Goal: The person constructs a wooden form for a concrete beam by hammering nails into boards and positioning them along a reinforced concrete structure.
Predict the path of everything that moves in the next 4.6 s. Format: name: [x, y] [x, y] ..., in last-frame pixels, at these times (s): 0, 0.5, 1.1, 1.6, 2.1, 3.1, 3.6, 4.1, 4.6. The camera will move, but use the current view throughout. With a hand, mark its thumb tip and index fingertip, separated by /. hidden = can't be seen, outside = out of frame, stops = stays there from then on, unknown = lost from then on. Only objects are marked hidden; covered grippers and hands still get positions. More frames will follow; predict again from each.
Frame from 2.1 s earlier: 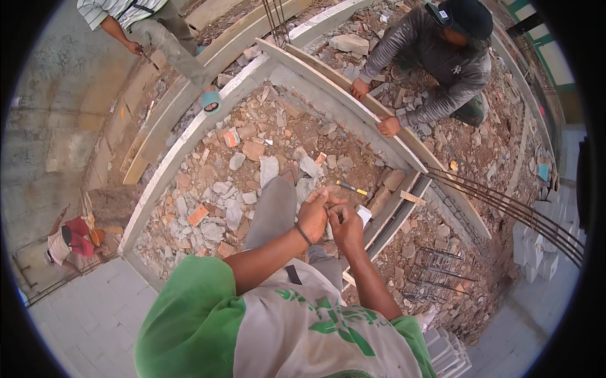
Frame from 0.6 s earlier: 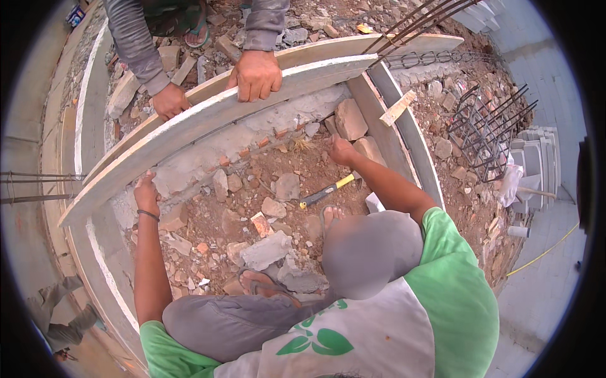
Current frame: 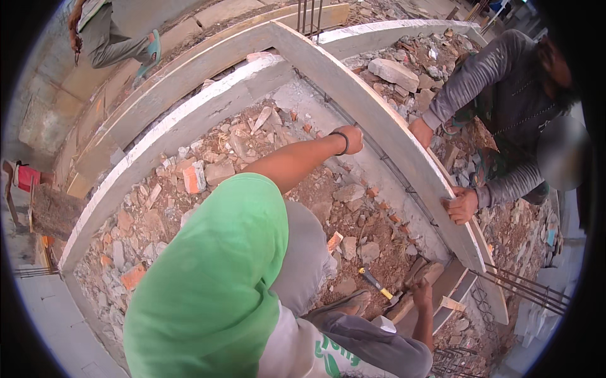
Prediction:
left hand: [360, 144]/[355, 143] [258, 79]/[255, 82] [188, 102]/[186, 110] stops
right hand: [413, 283]/[414, 282] [413, 188]/[415, 190] [291, 70]/[291, 72] [294, 66]/[293, 68] [296, 68]/[294, 71] [294, 64]/[292, 66] [291, 72]/[290, 74] [296, 67]/[294, 69] [297, 82]/[296, 82]

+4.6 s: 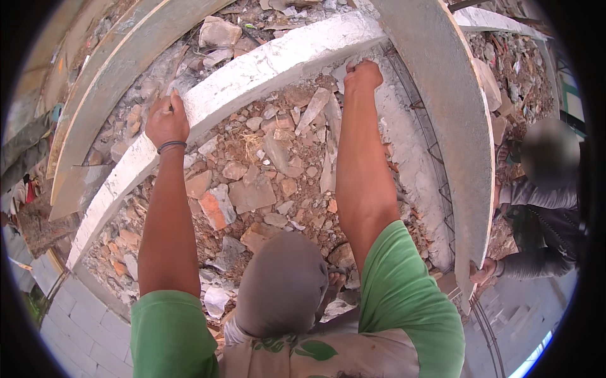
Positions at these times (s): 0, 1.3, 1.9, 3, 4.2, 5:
grey cement-stained wooden board: [456, 118] [414, 131] [351, 143] [282, 121] [330, 209] [330, 209]
left hand: [172, 94]/[170, 101] [397, 158]/[392, 160] [319, 154]/[324, 141] [230, 93]/[220, 106] [500, 324]/[497, 313] [486, 329]/[478, 314]
right hand: [368, 60]/[365, 57] [518, 270]/[517, 263] [458, 223]/[458, 218] [348, 155]/[347, 153] [469, 309]/[473, 303] [465, 337]/[469, 328]

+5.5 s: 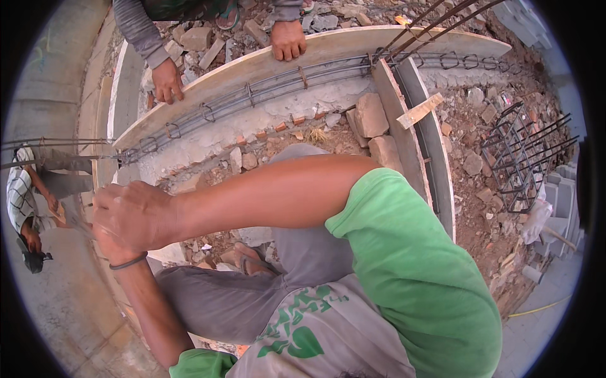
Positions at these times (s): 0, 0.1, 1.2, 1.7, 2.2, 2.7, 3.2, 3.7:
left hand: [120, 199]/[120, 184] [108, 204]/[106, 182] unknown
right hand: [116, 233]/[110, 219] [116, 245]/[109, 232] [130, 241]/[122, 234] unknown

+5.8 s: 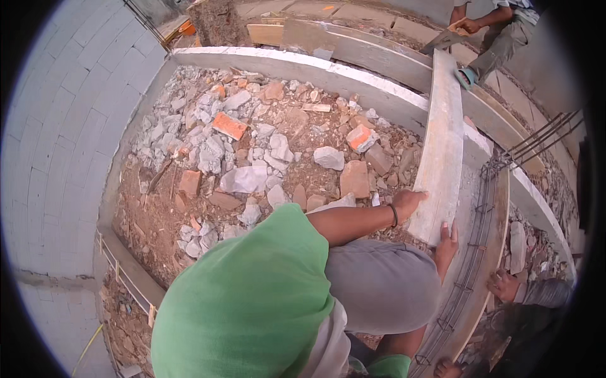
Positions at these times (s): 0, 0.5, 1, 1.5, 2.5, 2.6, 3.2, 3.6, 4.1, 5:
grey cement-stained wooden board: [443, 146] [429, 128] [428, 129] [427, 129] [426, 127] [427, 128] [430, 139] stops
left hand: [425, 192]/[417, 201] [414, 184]/[411, 193] [412, 181]/[406, 190] [412, 183]/[408, 192] [418, 141]/[409, 147] stops
right hand: [443, 220]/[450, 215] [437, 210]/[446, 203] [433, 209]/[440, 204] [432, 213]/[439, 209] [435, 212]/[441, 207] [434, 211]/[440, 205] [433, 213]/[441, 210] stops

